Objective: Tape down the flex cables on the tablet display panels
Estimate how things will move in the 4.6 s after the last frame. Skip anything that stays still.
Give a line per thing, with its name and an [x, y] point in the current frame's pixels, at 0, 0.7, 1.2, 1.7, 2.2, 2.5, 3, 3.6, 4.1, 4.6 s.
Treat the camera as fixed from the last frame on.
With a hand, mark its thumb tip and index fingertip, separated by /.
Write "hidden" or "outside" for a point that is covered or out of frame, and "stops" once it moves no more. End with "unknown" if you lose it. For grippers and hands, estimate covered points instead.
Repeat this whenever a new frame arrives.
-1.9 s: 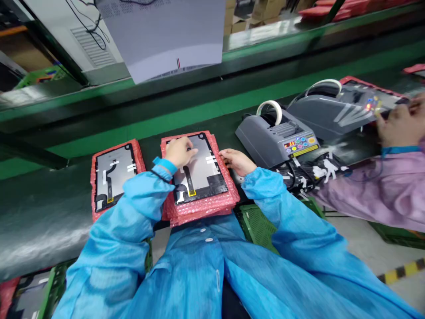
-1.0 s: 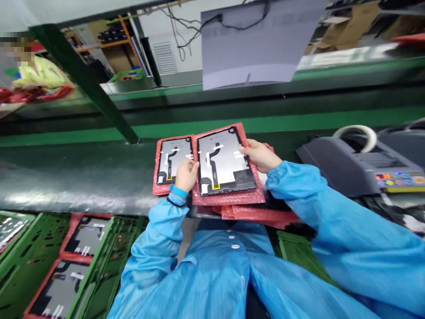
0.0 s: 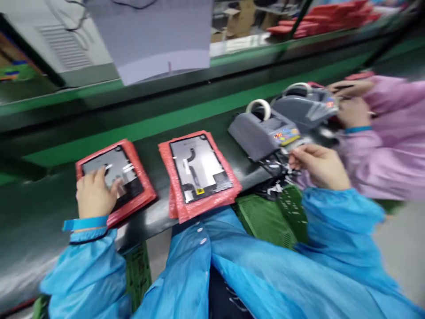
white tape strip: [286, 153] [248, 146] [194, 155] [193, 154] [107, 167] stops
white tape strip: hidden hidden hidden hidden hidden [281, 155] [296, 146] [300, 143] [240, 137] [232, 136]
white tape strip: hidden hidden hidden hidden hidden hidden hidden [284, 148] [231, 154] [224, 152]
left hand: [120, 177]/[107, 168] [181, 164]/[185, 159] [190, 172]/[194, 159] [191, 173]/[194, 160] [190, 172]/[192, 158] [193, 166]/[195, 153] [200, 156]/[198, 150] [213, 155]/[208, 155] [234, 152]/[226, 158] [221, 151]/[216, 156]
right hand: [285, 148]/[288, 154] [251, 147]/[252, 153] [197, 150]/[196, 154] [195, 151]/[196, 154] [214, 144]/[218, 148] [289, 150]/[284, 162] [298, 146]/[296, 153] [287, 146]/[302, 149] [233, 152]/[244, 141] [225, 150]/[235, 140]

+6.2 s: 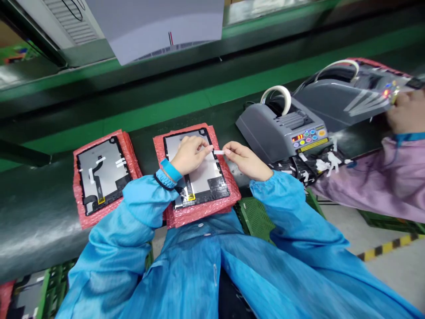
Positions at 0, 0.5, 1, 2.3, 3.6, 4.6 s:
display panel on red bubble wrap: [196, 168] [196, 168] [196, 168] [195, 168] [106, 175] [102, 175]
white tape strip: [218, 152] [216, 154] [213, 157] [120, 161] stops
left hand: [211, 147]/[207, 151] [209, 152]/[207, 157] [209, 154]/[206, 159] [164, 169]/[163, 168] [83, 183]/[85, 184] [174, 157]/[177, 156]
right hand: [222, 151]/[224, 155] [220, 150]/[221, 152] [217, 154]/[216, 157] [221, 157]/[218, 160] [124, 169]/[124, 167] [302, 153]/[302, 161]

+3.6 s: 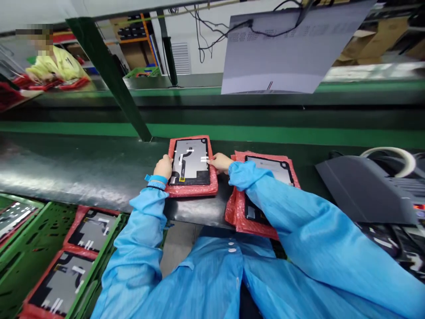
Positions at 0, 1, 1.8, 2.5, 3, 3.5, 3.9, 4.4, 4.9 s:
white tape strip: hidden outside [266, 172] [267, 172] hidden hidden hidden hidden hidden
white tape strip: hidden hidden hidden hidden [416, 232] outside outside [368, 184] [333, 174]
white tape strip: hidden hidden hidden hidden hidden hidden [424, 226] [331, 199] [309, 188]
left hand: [170, 161]/[169, 162] [261, 170]/[259, 170] [263, 189]/[266, 179] [262, 187]/[265, 178] [261, 180]/[267, 174] [273, 180]/[274, 174] [286, 185]/[283, 179] [334, 199]/[319, 195] [299, 185]/[293, 188]
right hand: [204, 163]/[206, 161] outside [272, 171]/[268, 174] [273, 172]/[284, 179] outside/[414, 238] outside outside [341, 199]/[358, 188] [314, 187]/[328, 180]

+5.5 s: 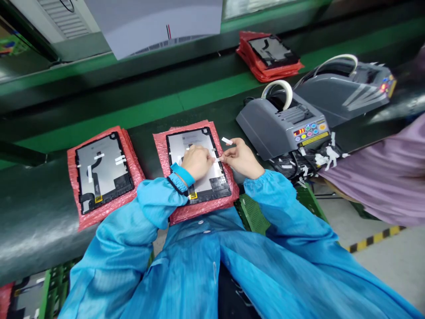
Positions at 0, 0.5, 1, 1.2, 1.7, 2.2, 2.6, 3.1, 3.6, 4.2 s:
display panel on red bubble wrap: [198, 167] [198, 167] [198, 167] [198, 167] [198, 167] [198, 167] [198, 167] [197, 168] [191, 169] [102, 171]
white tape strip: [226, 141] [226, 143] [221, 150] [219, 152] [216, 154] [215, 156] stops
left hand: [213, 158]/[209, 163] [213, 160]/[208, 164] [214, 147]/[212, 151] [213, 151]/[211, 156] [210, 151]/[208, 157] [210, 153]/[206, 159] [212, 158]/[205, 157] [163, 163]/[161, 166] [158, 161]/[161, 162] [62, 174]/[69, 173]
right hand: [219, 159]/[227, 145] [216, 161]/[227, 147] [222, 151]/[224, 156] [221, 152]/[222, 157] [218, 152]/[221, 155] [217, 155]/[220, 157] [212, 156]/[223, 154] [220, 153]/[223, 155] [205, 150]/[206, 147] [117, 146]/[123, 147]

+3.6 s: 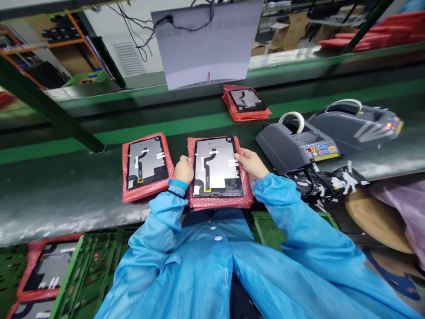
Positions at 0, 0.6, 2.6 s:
display panel on red bubble wrap: [217, 167] [150, 158] [143, 138]
stack of display panels in red bubble wrap: [246, 103] [246, 103] [225, 133]
left hand: [189, 160]/[190, 161] [122, 157]/[125, 157] [180, 102]/[199, 118]
right hand: [230, 155]/[231, 153] [163, 143]/[165, 145] [234, 120]/[235, 120]

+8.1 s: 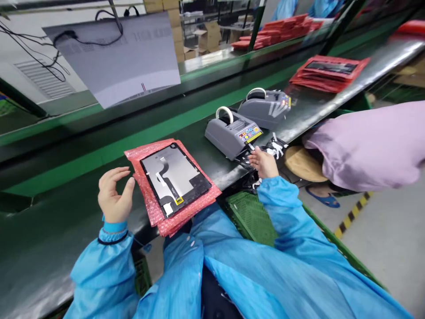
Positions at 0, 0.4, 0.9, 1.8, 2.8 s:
white tape strip: [252, 147] [242, 144] [171, 160] [169, 166] hidden
left hand: [134, 180]/[131, 174] [144, 172]/[148, 170] [165, 189]/[171, 172] [164, 190]/[171, 173] [167, 169]/[169, 162]
right hand: [254, 146]/[253, 154] [242, 144]/[244, 149] [170, 159]/[175, 160] [166, 166]/[173, 167] [255, 143]/[256, 152]

